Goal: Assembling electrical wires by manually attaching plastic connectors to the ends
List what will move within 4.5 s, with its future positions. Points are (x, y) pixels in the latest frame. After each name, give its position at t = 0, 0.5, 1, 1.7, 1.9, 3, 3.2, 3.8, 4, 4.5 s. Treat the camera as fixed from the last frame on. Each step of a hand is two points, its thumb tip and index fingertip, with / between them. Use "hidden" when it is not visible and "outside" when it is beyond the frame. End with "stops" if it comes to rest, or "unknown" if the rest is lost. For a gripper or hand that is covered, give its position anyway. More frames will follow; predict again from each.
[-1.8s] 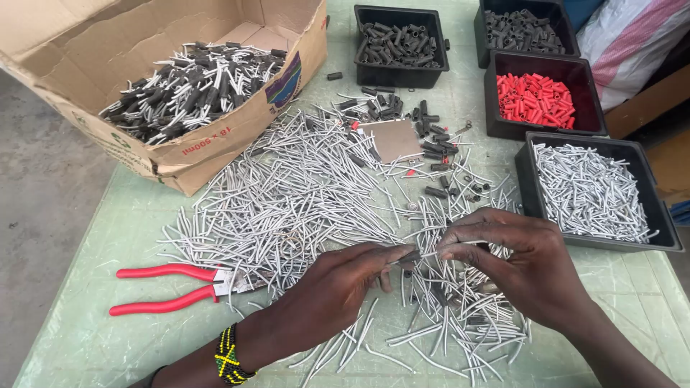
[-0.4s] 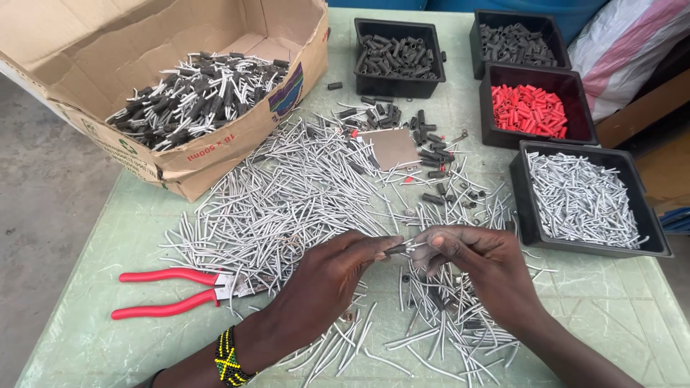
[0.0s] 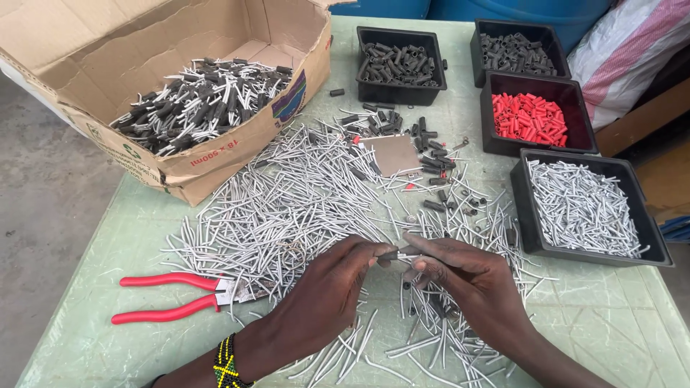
black plastic sleeve: (388, 255) (391, 261) (414, 242) (415, 245) (413, 245) (415, 248) (409, 252) (408, 258) (406, 258) (418, 246)
bunch of short white wires: (408, 254) (400, 260) (392, 242) (391, 244) (384, 241) (390, 245) (386, 247) (385, 257) (385, 257) (394, 246)
left hand: (368, 265)/(391, 249) (374, 264)/(389, 216) (329, 238)/(357, 194) (359, 244)/(339, 222) (354, 237)/(339, 219) (371, 251)/(364, 247) (370, 250)/(356, 236) (371, 257)/(356, 250) (372, 256)/(356, 249) (387, 264)/(390, 223)
right hand: (420, 267)/(409, 235) (406, 269)/(398, 232) (423, 252)/(409, 237) (428, 253)/(408, 236) (422, 256)/(404, 239) (427, 260)/(411, 243) (425, 257)/(404, 248) (418, 264)/(402, 251) (415, 268)/(403, 252) (429, 255)/(414, 235)

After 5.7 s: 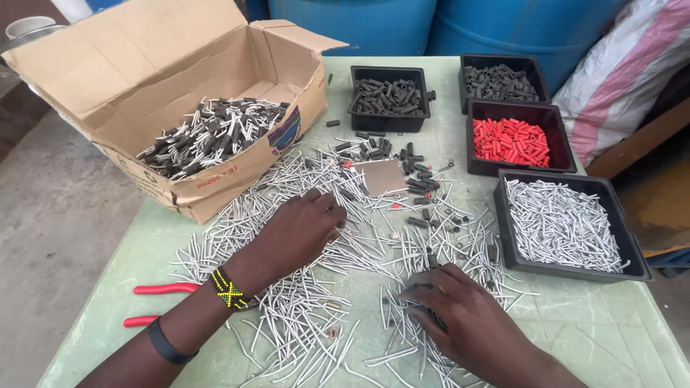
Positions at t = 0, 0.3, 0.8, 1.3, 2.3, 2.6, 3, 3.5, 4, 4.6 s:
bunch of short white wires: hidden hidden (355, 204) (394, 240) (389, 249) (388, 266) (388, 265) (386, 252) (392, 262) (433, 245)
left hand: (336, 233)/(336, 225) (343, 217)/(348, 213) (351, 213)/(352, 196) (386, 254)/(390, 240) (381, 247)/(377, 228) (395, 268)/(387, 249) (398, 271)/(379, 258) (385, 252)/(384, 234) (397, 269)/(388, 254) (376, 261)/(375, 244)
right hand: (407, 313)/(399, 299) (412, 298)/(406, 275) (407, 279)/(404, 247) (396, 242)/(392, 234) (399, 261)/(388, 249) (394, 270)/(373, 271) (383, 287)/(368, 277) (398, 267)/(388, 281) (405, 270)/(392, 275) (441, 243)/(428, 235)

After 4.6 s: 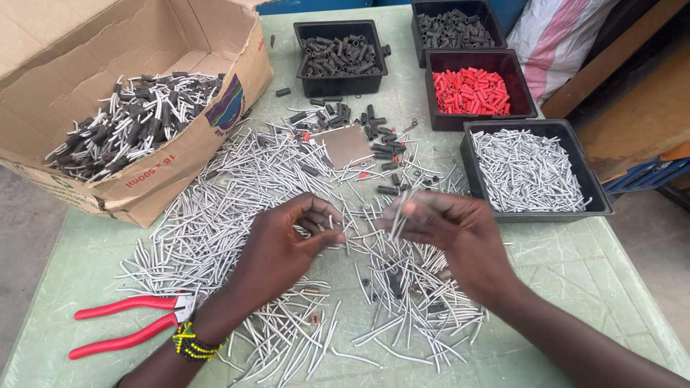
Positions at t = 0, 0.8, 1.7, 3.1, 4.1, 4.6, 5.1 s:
black plastic sleeve: (387, 191) (389, 183) (330, 238) (342, 256) (337, 259) (319, 235) (316, 231)
bunch of short white wires: (400, 217) (408, 208) (373, 238) (369, 255) (370, 252) (345, 231) (343, 228)
left hand: (343, 241)/(340, 223) (383, 188)/(387, 177) (324, 241)/(339, 228) (342, 259)/(349, 248) (354, 275)/(356, 251) (318, 233)/(333, 230) (318, 232)/(331, 225)
right hand: (407, 213)/(393, 206) (412, 203)/(408, 231) (385, 254)/(380, 234) (376, 265)/(353, 234) (382, 256)/(361, 229) (373, 276)/(370, 249) (380, 258)/(378, 248)

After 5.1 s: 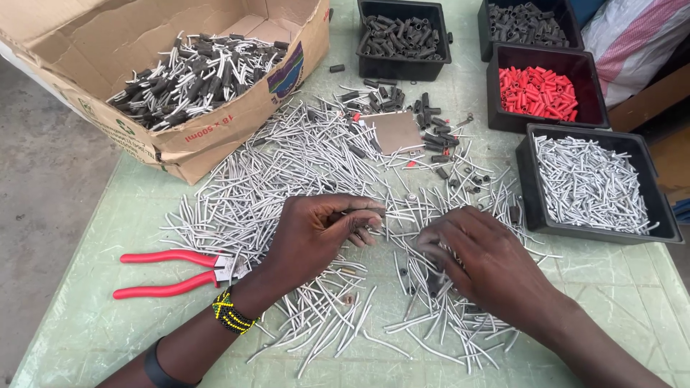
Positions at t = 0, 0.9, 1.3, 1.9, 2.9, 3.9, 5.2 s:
black plastic sleeve: (375, 213) (390, 226) (392, 231) (399, 244) hidden hidden hidden
bunch of short white wires: (397, 214) (419, 225) (418, 232) (419, 246) hidden hidden hidden
left hand: (371, 215)/(384, 209) (391, 231)/(399, 223) (393, 236)/(401, 226) (403, 255)/(404, 247) (211, 66)/(222, 32) (413, 120)/(437, 115) (321, 199)/(330, 186)
right hand: (427, 251)/(425, 240) (463, 229)/(465, 215) (436, 238)/(433, 231) (420, 254)/(414, 241) (388, 301)/(372, 257) (423, 263)/(400, 254) (355, 233)/(349, 206)

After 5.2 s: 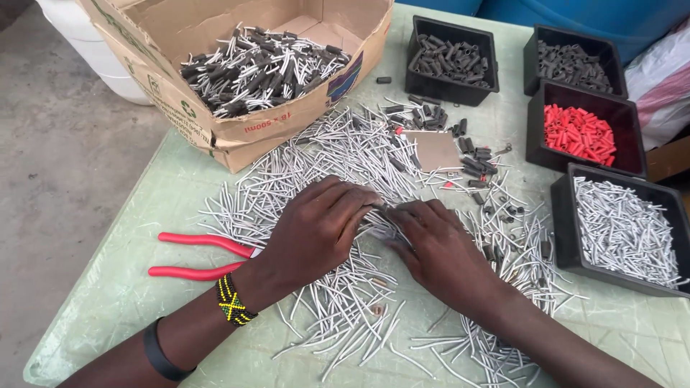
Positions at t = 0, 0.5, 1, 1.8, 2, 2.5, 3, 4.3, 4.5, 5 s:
black plastic sleeve: (378, 207) (397, 213) (397, 218) (410, 246) (402, 250) (400, 245) (397, 238) (395, 230) (399, 239) (405, 247)
bunch of short white wires: hidden (431, 229) (437, 233) (431, 250) (429, 252) (430, 253) (434, 245) (442, 231) (438, 246) (440, 250)
left hand: (373, 207)/(382, 196) (384, 216)/(395, 206) (387, 222)/(396, 211) (411, 254)/(420, 238) (409, 261)/(406, 242) (405, 255)/(411, 248) (411, 249)/(411, 241) (399, 232)/(407, 230) (400, 240)/(408, 237) (404, 247)/(413, 246)
right hand: (391, 244)/(389, 218) (448, 240)/(444, 227) (457, 248)/(458, 232) (441, 263)/(432, 246) (438, 265)/(426, 240) (442, 262)/(434, 248) (448, 259)/(442, 241) (493, 229)/(486, 227) (502, 235)/(497, 228) (470, 244)/(465, 238)

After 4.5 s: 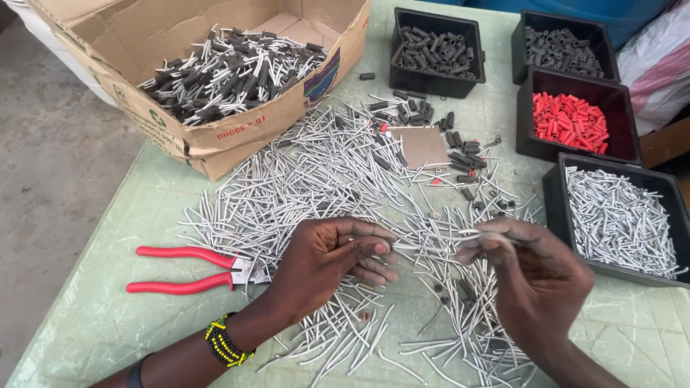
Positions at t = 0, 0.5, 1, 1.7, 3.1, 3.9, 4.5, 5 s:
black plastic sleeve: (382, 244) (390, 251) (389, 250) (391, 253) (396, 264) (394, 260) hidden hidden
bunch of short white wires: (423, 249) (425, 253) (413, 252) (413, 254) (412, 267) (412, 263) hidden hidden
left hand: (382, 246)/(392, 240) (387, 252)/(398, 250) (388, 253)/(397, 248) (385, 251)/(398, 248) (399, 269)/(393, 250) (398, 264)/(396, 256) outside (363, 145)/(401, 138)
right hand: (487, 236)/(481, 228) (456, 245)/(451, 239) (431, 259)/(430, 253) (441, 261)/(427, 258) (435, 269)/(410, 234) (426, 292)/(408, 224) (494, 332)/(438, 297) (442, 316)/(440, 262)

